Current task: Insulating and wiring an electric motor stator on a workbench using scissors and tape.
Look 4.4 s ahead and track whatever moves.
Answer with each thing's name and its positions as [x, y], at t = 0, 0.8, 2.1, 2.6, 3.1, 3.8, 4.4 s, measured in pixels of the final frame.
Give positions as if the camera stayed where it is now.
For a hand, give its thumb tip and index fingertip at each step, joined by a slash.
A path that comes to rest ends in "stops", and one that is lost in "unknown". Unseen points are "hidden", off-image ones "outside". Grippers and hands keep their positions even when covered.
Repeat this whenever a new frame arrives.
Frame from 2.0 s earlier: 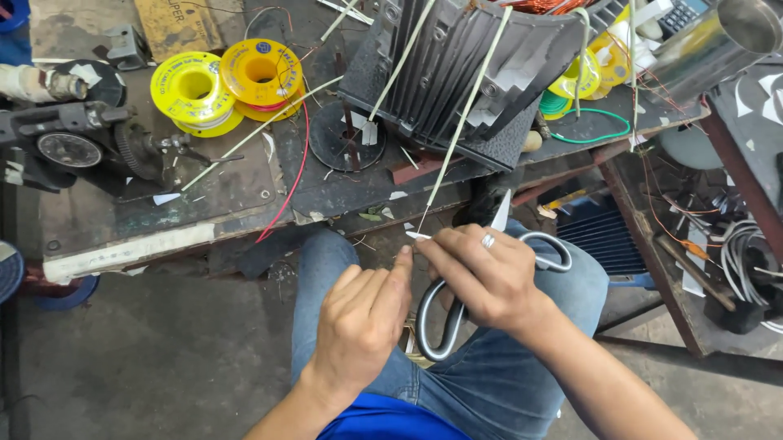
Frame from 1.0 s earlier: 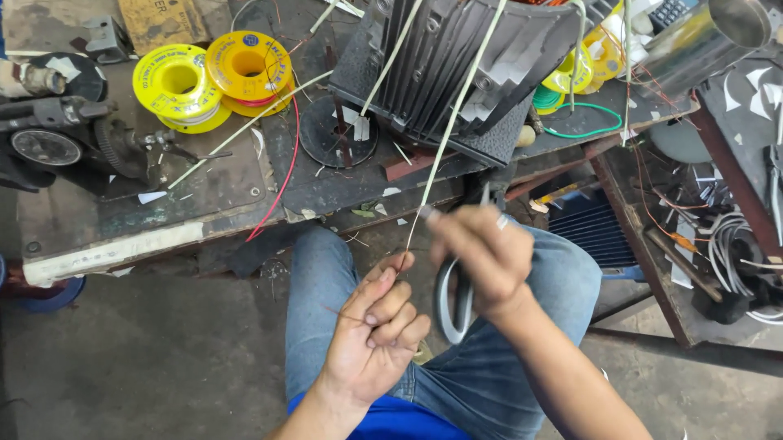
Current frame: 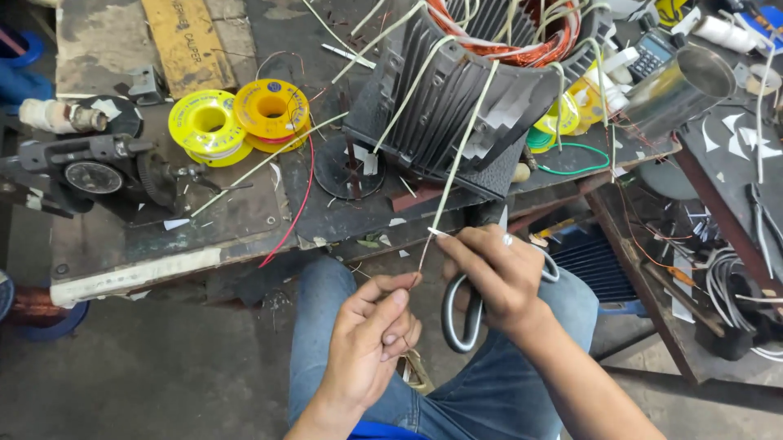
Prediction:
black and gray handled scissors: [487, 279] [522, 272] [483, 279] [481, 285] [515, 273] [533, 324] [460, 383]
copper stator lead wire with cream sleeve: [442, 205] [448, 208] [432, 215] [432, 217] [439, 216] [493, 216] [480, 213]
left hand: [403, 294]/[418, 279] [414, 301]/[416, 276] [392, 304]/[405, 292] [401, 309]/[409, 298] [411, 312]/[409, 290] [420, 267]/[439, 246] [425, 258]/[465, 239]
right hand: [446, 270]/[445, 236] [487, 232]/[482, 222] [456, 268]/[449, 242] [447, 257]/[436, 255] [488, 226]/[492, 216] [533, 297]/[520, 315] [441, 360]/[440, 370]

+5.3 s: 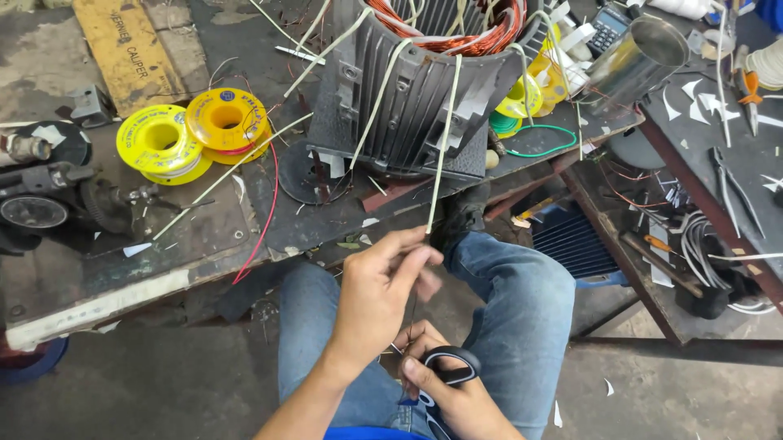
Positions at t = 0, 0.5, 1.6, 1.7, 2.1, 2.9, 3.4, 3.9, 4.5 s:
black and gray handled scissors: [436, 381] [431, 389] [474, 328] [471, 328] [474, 322] [460, 342] [461, 314] [489, 267] [488, 266]
copper stator lead wire with cream sleeve: [433, 208] [427, 212] [422, 225] [423, 225] [427, 227] [420, 227] [423, 224] [423, 230] [422, 223]
left hand: [426, 251]/[433, 238] [384, 353]/[397, 337] [397, 387]/[403, 382] [396, 387]/[403, 382] [398, 431]/[403, 426] [385, 403]/[395, 403] [385, 405]/[395, 401] [394, 415]/[400, 413] [387, 395]/[385, 401]
right hand: [405, 359]/[409, 377] [409, 395]/[400, 385] [425, 307]/[433, 310] [429, 311]/[428, 304] [449, 338]/[432, 289] [428, 336]/[421, 312] [427, 299]/[428, 293] [451, 253]/[443, 235] [448, 250]/[440, 232]

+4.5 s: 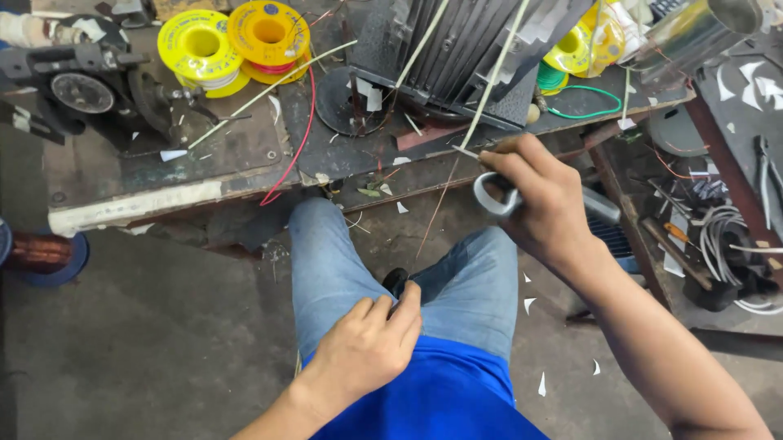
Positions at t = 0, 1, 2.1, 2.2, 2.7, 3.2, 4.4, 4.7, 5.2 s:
black and gray handled scissors: [526, 196] [474, 310] [461, 253] [471, 221] [487, 197] [492, 193] [504, 221] [612, 173] [465, 192]
copper stator lead wire with cream sleeve: [465, 147] [459, 165] [445, 161] [442, 158] [446, 153] [448, 151] [456, 154] [452, 155] [467, 153]
left hand: [407, 310]/[403, 317] [393, 337]/[382, 327] [378, 323]/[380, 318] [379, 321]/[380, 316] [383, 323]/[383, 316] [404, 333]/[395, 327] [386, 299]/[384, 318] [409, 321]/[402, 322] [325, 288]/[331, 271]
right hand: [488, 176]/[482, 158] [445, 293]/[445, 291] [428, 242]/[426, 240] [491, 211]/[497, 226] [461, 183]/[458, 165] [470, 186]/[467, 159] [451, 208]/[458, 213] [545, 143]/[548, 141] [468, 166]/[459, 148]

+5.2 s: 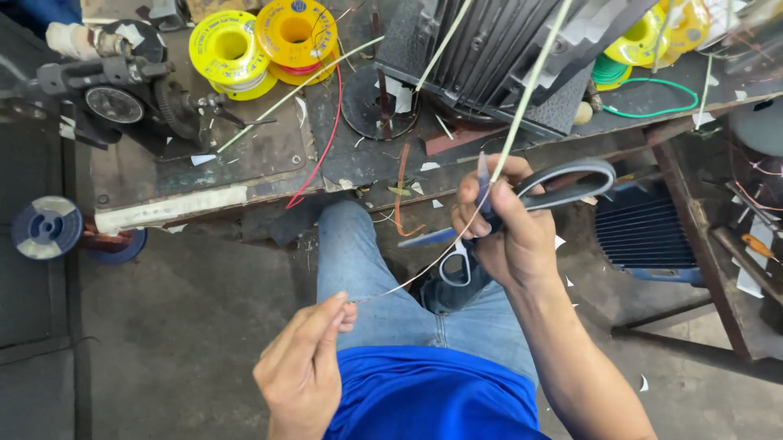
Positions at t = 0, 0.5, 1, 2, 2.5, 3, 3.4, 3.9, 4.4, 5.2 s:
black and gray handled scissors: [492, 218] [497, 330] [486, 327] [508, 266] [481, 299] [484, 269] [520, 240] [478, 344] [499, 287] [487, 270]
copper stator lead wire with cream sleeve: [495, 176] [492, 178] [492, 177] [482, 169] [478, 168] [479, 171] [479, 170] [484, 174] [496, 179] [485, 169]
left hand: [336, 315]/[342, 298] [419, 319]/[428, 321] [411, 334]/[425, 334] [412, 340]/[416, 345] [407, 340]/[404, 339] [422, 350]/[419, 347] [426, 354]/[426, 354] [418, 341]/[416, 340] [442, 346]/[445, 345] [435, 338]/[430, 331]
right hand: [497, 189]/[488, 167] [462, 316]/[461, 323] [444, 330]/[452, 335] [493, 260]/[489, 244] [447, 279]/[463, 289] [466, 284]/[462, 282] [504, 185]/[505, 188] [438, 333]/[436, 321] [461, 298]/[466, 259] [440, 277]/[458, 255]

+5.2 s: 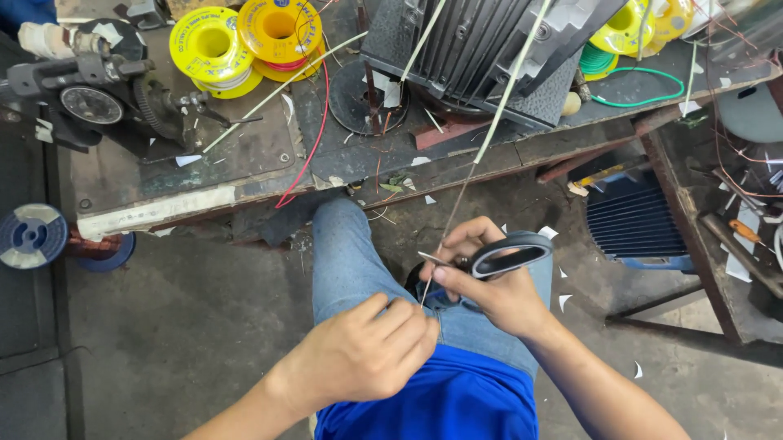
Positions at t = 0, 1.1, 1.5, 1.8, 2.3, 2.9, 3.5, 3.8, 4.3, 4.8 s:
black and gray handled scissors: [482, 263] [489, 245] [478, 261] [474, 253] [477, 281] [503, 218] [532, 215] [535, 209] [538, 211] [536, 218]
copper stator lead wire with cream sleeve: [477, 161] [459, 161] [461, 164] [459, 160] [457, 156] [473, 159] [508, 156] [507, 157] [508, 163] [506, 169]
left hand: [432, 333]/[426, 326] [378, 329]/[390, 334] [377, 328]/[390, 333] [376, 325]/[386, 329] [370, 307]/[376, 312] [386, 334]/[397, 333] [323, 228]/[331, 206] [438, 375]/[436, 367] [361, 292]/[380, 270] [344, 293]/[353, 282]
right hand: [435, 272]/[452, 249] [448, 232]/[457, 228] [444, 256]/[456, 254] [431, 229]/[441, 231] [441, 246]/[437, 240] [487, 191]/[518, 122] [507, 179]/[507, 136] [506, 175]/[504, 135] [503, 180]/[502, 136] [501, 193]/[502, 142]

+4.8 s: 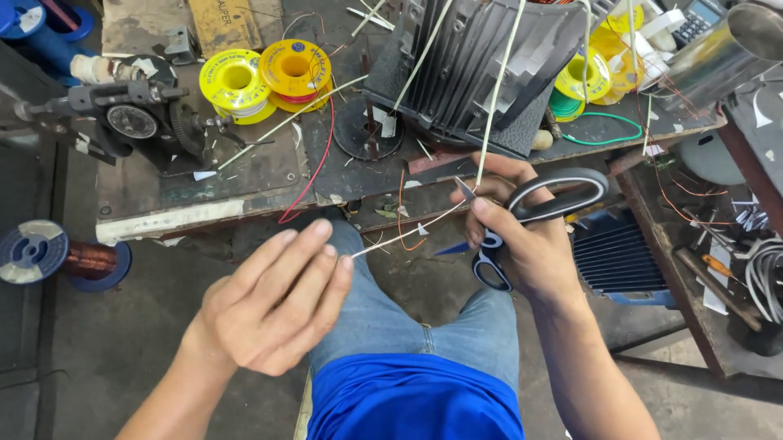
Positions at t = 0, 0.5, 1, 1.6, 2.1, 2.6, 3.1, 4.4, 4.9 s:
black and gray handled scissors: [507, 225] [507, 227] [485, 297] [503, 227] [491, 240] [451, 318] [479, 262] [468, 236] [477, 240]
copper stator lead wire with cream sleeve: [478, 180] [478, 183] [458, 182] [449, 175] [451, 180] [452, 177] [446, 177] [493, 184] [483, 182]
left hand: [343, 275]/[351, 267] [392, 305]/[399, 291] [394, 334]/[402, 329] [389, 332]/[402, 331] [392, 339]/[403, 336] [382, 324]/[391, 317] [380, 329]/[387, 316] [440, 348]/[438, 338] [452, 335]/[436, 344]
right hand: [477, 203]/[477, 163] [473, 206]/[483, 172] [441, 281]/[456, 279] [459, 224]/[468, 210] [451, 244]/[457, 229] [425, 317]/[411, 301] [434, 259]/[434, 254] [484, 192]/[489, 161] [479, 198]/[460, 200]

